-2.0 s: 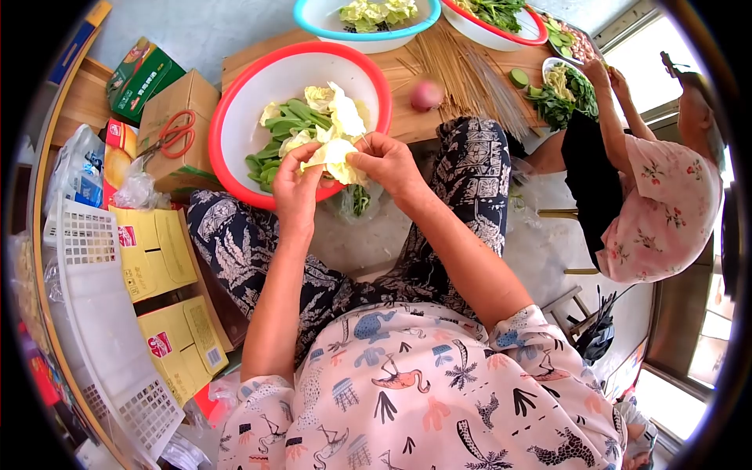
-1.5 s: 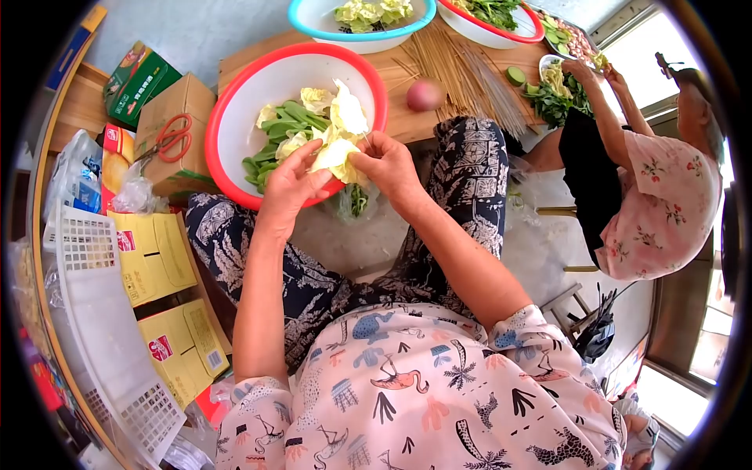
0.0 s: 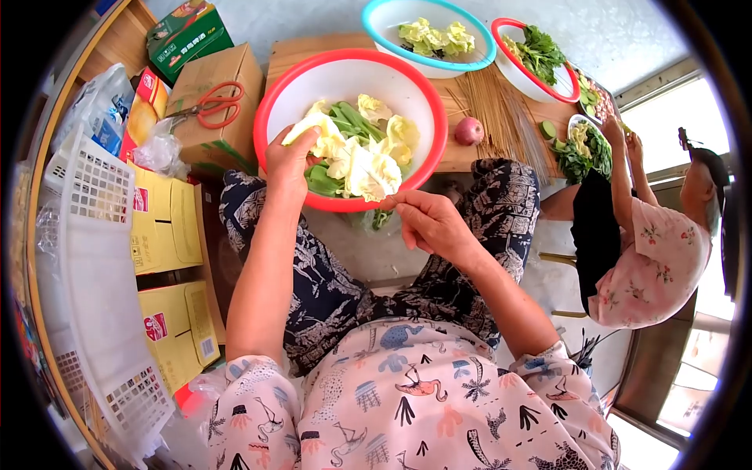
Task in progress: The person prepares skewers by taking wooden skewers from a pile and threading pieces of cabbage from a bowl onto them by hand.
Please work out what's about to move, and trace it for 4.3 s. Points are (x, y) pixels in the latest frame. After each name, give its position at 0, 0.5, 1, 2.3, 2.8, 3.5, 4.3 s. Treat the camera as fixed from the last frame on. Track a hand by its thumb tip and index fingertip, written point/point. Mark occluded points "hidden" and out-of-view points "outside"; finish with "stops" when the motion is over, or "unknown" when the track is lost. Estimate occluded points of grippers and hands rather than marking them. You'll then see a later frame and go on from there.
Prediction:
large pale cabbage leaf: (317, 133) (312, 135) (312, 136) (322, 147) (326, 148) (325, 149) (340, 157)
left hand: (318, 128)/(314, 123) (312, 131)/(307, 127) (312, 135)/(307, 128) (317, 143)/(319, 133) (321, 143)/(321, 132) (325, 149)/(317, 141) (332, 146)/(335, 145)
right hand: (403, 209)/(389, 213) (387, 207)/(376, 213) (381, 204)/(367, 211) (376, 201)/(363, 203) (375, 194)/(363, 199) (382, 200)/(371, 203) (381, 193)/(372, 195)

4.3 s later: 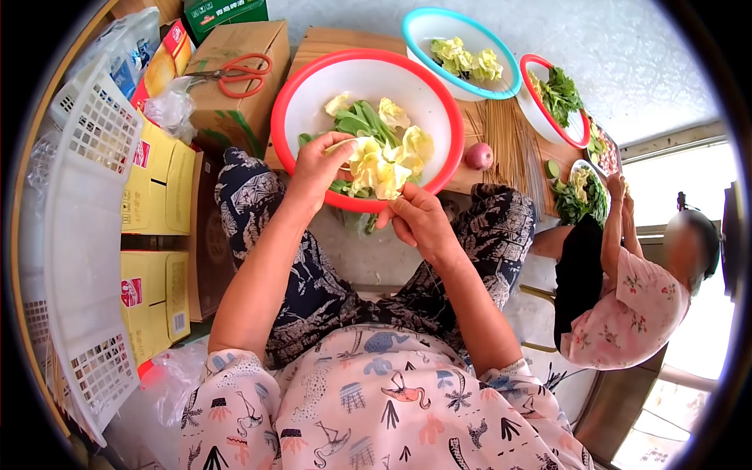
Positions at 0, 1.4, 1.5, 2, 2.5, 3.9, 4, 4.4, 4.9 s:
skewer threaded with cabbage: (383, 174) (384, 184) (384, 186) (386, 181) (382, 177) (384, 144) stops
large pale cabbage leaf: (360, 155) (357, 161) (357, 161) (359, 158) (362, 153) (357, 121) (357, 118) (350, 122) (352, 123)
left hand: (356, 142)/(357, 141) (345, 140)/(352, 143) (345, 141)/(353, 145) (346, 143)/(353, 145) (360, 144)/(361, 139) (377, 156)/(374, 140) (377, 157)/(375, 143) (370, 145)/(370, 143) (372, 144)/(369, 144)
right hand: (394, 199)/(385, 199) (408, 211)/(389, 208) (408, 212)/(390, 210) (403, 207)/(399, 218) (397, 195)/(391, 204) (395, 187)/(385, 190) stops

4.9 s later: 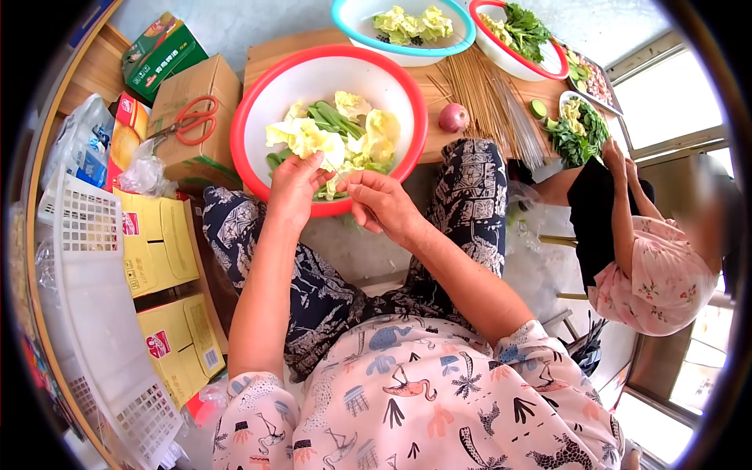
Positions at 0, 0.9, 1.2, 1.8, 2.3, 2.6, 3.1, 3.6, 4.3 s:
skewer threaded with cabbage: (323, 147) (312, 144) (321, 124) (422, 25) (420, 13) (414, 22) stops
large pale cabbage leaf: (294, 136) (279, 133) (292, 113) (400, 3) (397, 12) (395, 16) hidden hidden hidden
left hand: (318, 151)/(318, 149) (300, 147)/(301, 147) (298, 147)/(300, 137) (308, 152)/(316, 145) (331, 151)/(337, 146) (335, 150)/(340, 145) (332, 156)/(338, 148) (342, 167)/(345, 161) (346, 169)/(351, 163)
right hand: (352, 187)/(342, 192) (365, 194)/(362, 192) (378, 178)/(375, 177) (462, 71)/(455, 76) (436, 23)/(434, 29) (419, 33)/(420, 37) (468, 45)/(466, 46) (526, 146)/(524, 146) (507, 141)/(506, 139)

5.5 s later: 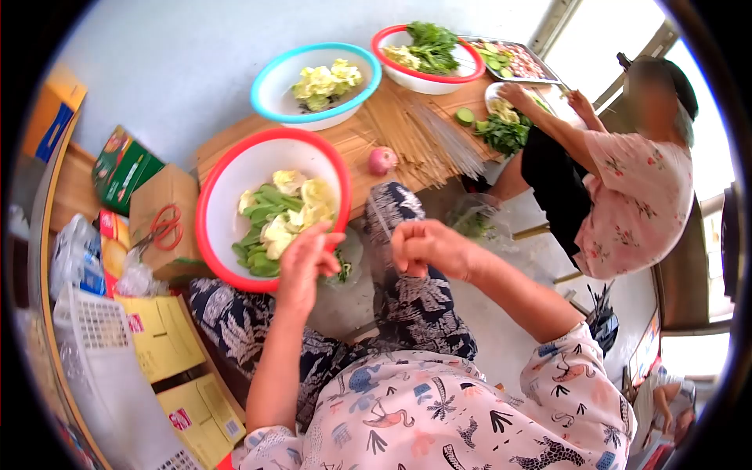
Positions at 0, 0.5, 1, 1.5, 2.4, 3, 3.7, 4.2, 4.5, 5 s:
thin skewer: (390, 241) (325, 273) (354, 200) (359, 202) (322, 263) (320, 260) (321, 263) (317, 264) stops
pale cabbage leaf: hidden (286, 185) (291, 178) (293, 179) (249, 216) (241, 212) (242, 214) (248, 220) (254, 225) (257, 222)
left hand: (317, 235)/(328, 226) (324, 278)/(336, 277) (302, 198)/(304, 195) (281, 180)/(284, 175) (250, 221)/(245, 213) (245, 217)/(245, 211) (246, 219)/(246, 215) (246, 221)/(249, 219) (249, 223)/(251, 221) (256, 222)/(259, 220)
right hand: (401, 254)/(401, 258) (322, 234)/(320, 243) (353, 174)/(341, 183) (354, 175)/(342, 186) (300, 254)/(291, 261) (302, 254)/(293, 261) stops

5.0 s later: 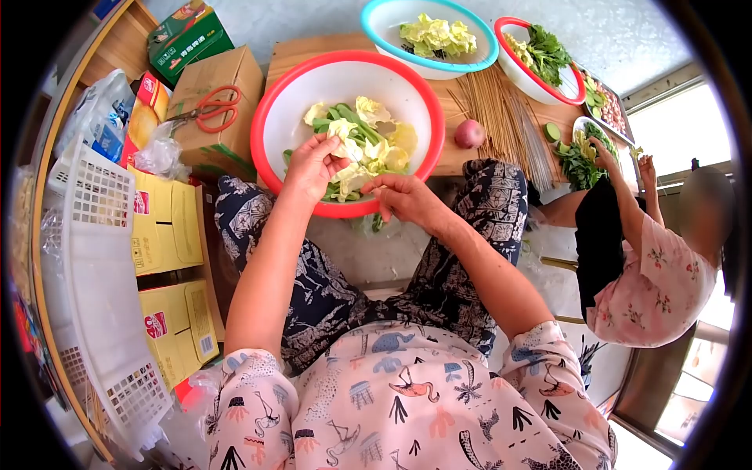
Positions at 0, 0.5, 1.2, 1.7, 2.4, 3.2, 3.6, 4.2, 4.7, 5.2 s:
thin skewer: (385, 206) (387, 209) (383, 207) (381, 205) (379, 208) (389, 225) (390, 223) (386, 214) stops
pale cabbage leaf: (342, 136) (345, 137) (341, 143) (340, 145) (347, 145) (353, 145) (359, 146) (349, 150) stops
right hand: (378, 191)/(366, 195) (378, 194)/(363, 195) (378, 199)/(363, 198) (379, 202)/(363, 199) (371, 193)/(358, 190) (383, 200)/(359, 177) (381, 198)/(360, 180) stops

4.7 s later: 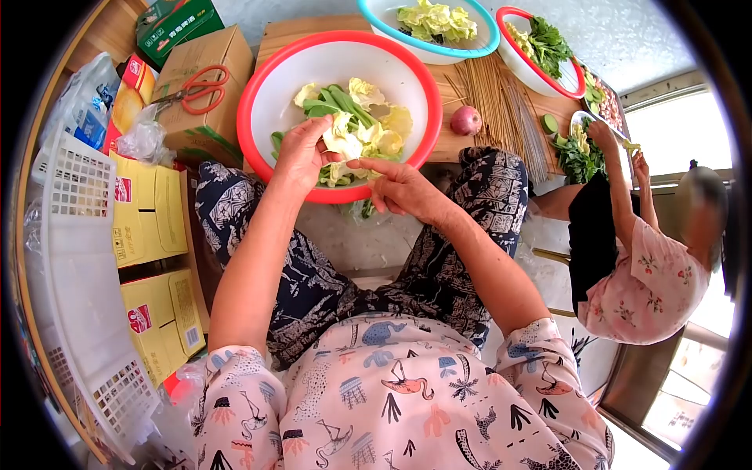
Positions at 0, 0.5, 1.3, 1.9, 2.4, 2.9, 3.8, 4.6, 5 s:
thin skewer: (380, 200) (379, 198) (408, 171) (448, 174) (443, 178) (432, 181) (413, 178) (397, 188) (390, 203)
pale cabbage leaf: (342, 136) (342, 136) (390, 108) (446, 104) (435, 108) (421, 112) (418, 98) (351, 145) (349, 145)
small cabbage leaf piece: hidden hidden hidden (368, 130) (346, 111) (350, 108) (400, 140) (324, 103) (319, 106)
left hand: (327, 116)/(335, 119) (326, 115)/(336, 118) (326, 103)/(328, 97) (361, 127)/(352, 126) (340, 107)/(338, 106) (344, 102)/(342, 99) (390, 140)/(387, 137) (323, 111)/(324, 107) (320, 113)/(319, 109)
right hand: (375, 185)/(351, 167) (373, 182)/(351, 168) (404, 146)/(389, 150) (449, 138)/(433, 139) (442, 144)/(425, 146) (423, 147)/(409, 151) (401, 145)/(404, 151) (394, 162)/(376, 170) (377, 180)/(359, 189)

